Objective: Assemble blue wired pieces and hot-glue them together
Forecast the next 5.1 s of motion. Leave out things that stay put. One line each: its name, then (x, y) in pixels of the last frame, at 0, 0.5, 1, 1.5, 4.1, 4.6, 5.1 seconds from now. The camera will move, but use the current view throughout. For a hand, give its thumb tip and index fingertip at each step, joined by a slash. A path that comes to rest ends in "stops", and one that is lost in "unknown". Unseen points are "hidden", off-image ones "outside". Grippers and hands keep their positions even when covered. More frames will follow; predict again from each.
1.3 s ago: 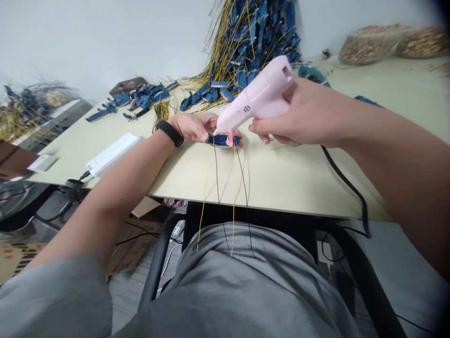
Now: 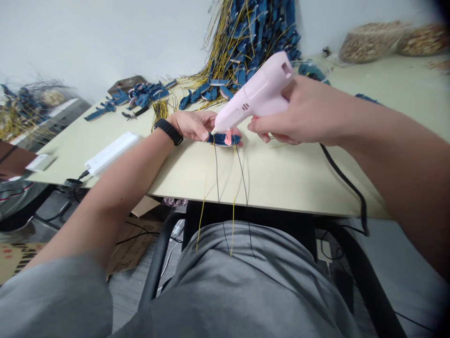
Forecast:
blue piece with two pairs of wires: (222, 139) (222, 140) (222, 141) (223, 141) (224, 140) (223, 143) (209, 127)
right hand: (237, 140)/(262, 134) (245, 138)/(266, 134) (244, 143)/(268, 135) (244, 139)/(271, 133) (304, 118)/(295, 121) (227, 135)/(223, 141) (216, 115)/(213, 126)

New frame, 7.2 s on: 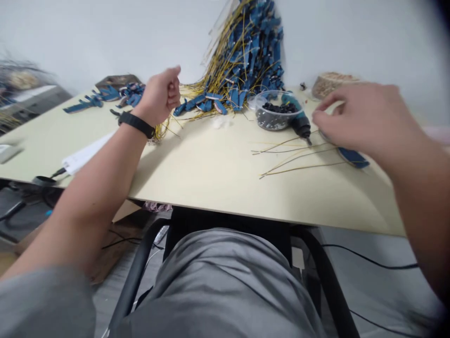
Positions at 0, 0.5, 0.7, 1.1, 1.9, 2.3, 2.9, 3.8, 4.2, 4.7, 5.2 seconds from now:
small blue piece: hidden hidden hidden (234, 130) (234, 139) (234, 139) (234, 139) (238, 147) stops
yellow and black wire lead: hidden hidden hidden hidden hidden (195, 120) (197, 140) (204, 147) (205, 147) (213, 145) (220, 143)
left hand: (181, 65)/(173, 87) (181, 114)/(180, 115) (179, 104)/(175, 109) (230, 139)/(224, 139) unknown
right hand: (317, 117)/(311, 119) (262, 124)/(255, 128) (259, 124)/(253, 127) (258, 127)/(252, 129) (260, 130)/(251, 134) (251, 135)/(242, 137) (240, 132)/(242, 142) (237, 138)/(238, 138) (231, 138)/(237, 139) (239, 137)/(238, 138) (240, 136)/(239, 138)

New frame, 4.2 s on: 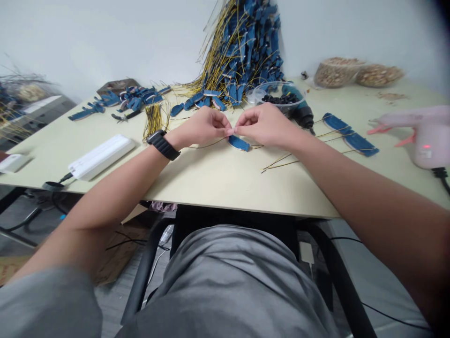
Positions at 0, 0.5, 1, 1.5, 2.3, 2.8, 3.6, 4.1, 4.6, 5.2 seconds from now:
yellow and black wire lead: (205, 145) (212, 142) (220, 139) (227, 137) stops
left hand: (236, 134)/(225, 134) (253, 150)/(233, 139) (246, 155)/(241, 136) (245, 158)/(238, 137) (248, 161)/(239, 139) (247, 162)/(240, 139) (248, 161)/(237, 138) (244, 160)/(237, 138) (245, 160)/(235, 141) (244, 160)/(239, 139)
right hand: (230, 134)/(236, 134) (239, 132)/(238, 133) (240, 131)/(239, 133) (245, 136)/(244, 136) stops

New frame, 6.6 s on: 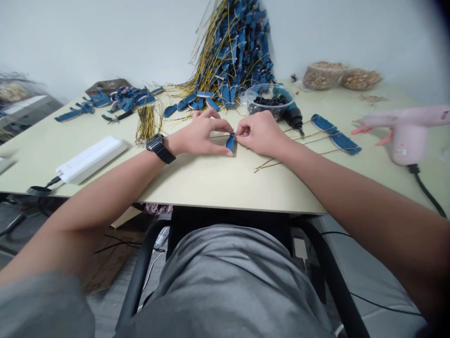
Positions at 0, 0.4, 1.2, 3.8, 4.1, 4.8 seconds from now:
yellow and black wire lead: (217, 137) (218, 137) (217, 136) hidden hidden (196, 135)

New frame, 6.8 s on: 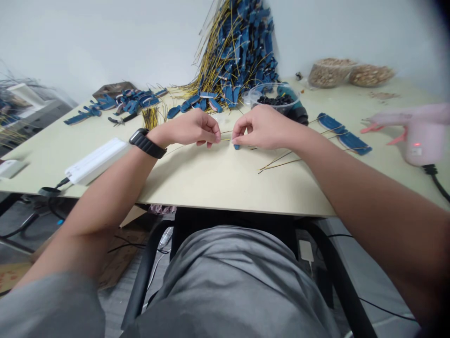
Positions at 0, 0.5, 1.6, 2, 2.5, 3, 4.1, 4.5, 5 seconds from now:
left hand: (219, 143)/(215, 145) (234, 146)/(228, 142) (244, 152)/(230, 146) (238, 142)/(232, 145) (235, 145)/(233, 145) (234, 144)/(233, 144) (234, 144)/(232, 146) (236, 144)/(233, 144) (240, 145)/(240, 146)
right hand: (226, 145)/(234, 142) (243, 139)/(242, 142) (245, 139)/(238, 145) (240, 141)/(238, 146) (241, 141)/(238, 147) (239, 143)/(235, 149) (239, 145)/(240, 153) (236, 145)/(236, 152) (240, 144)/(239, 154)

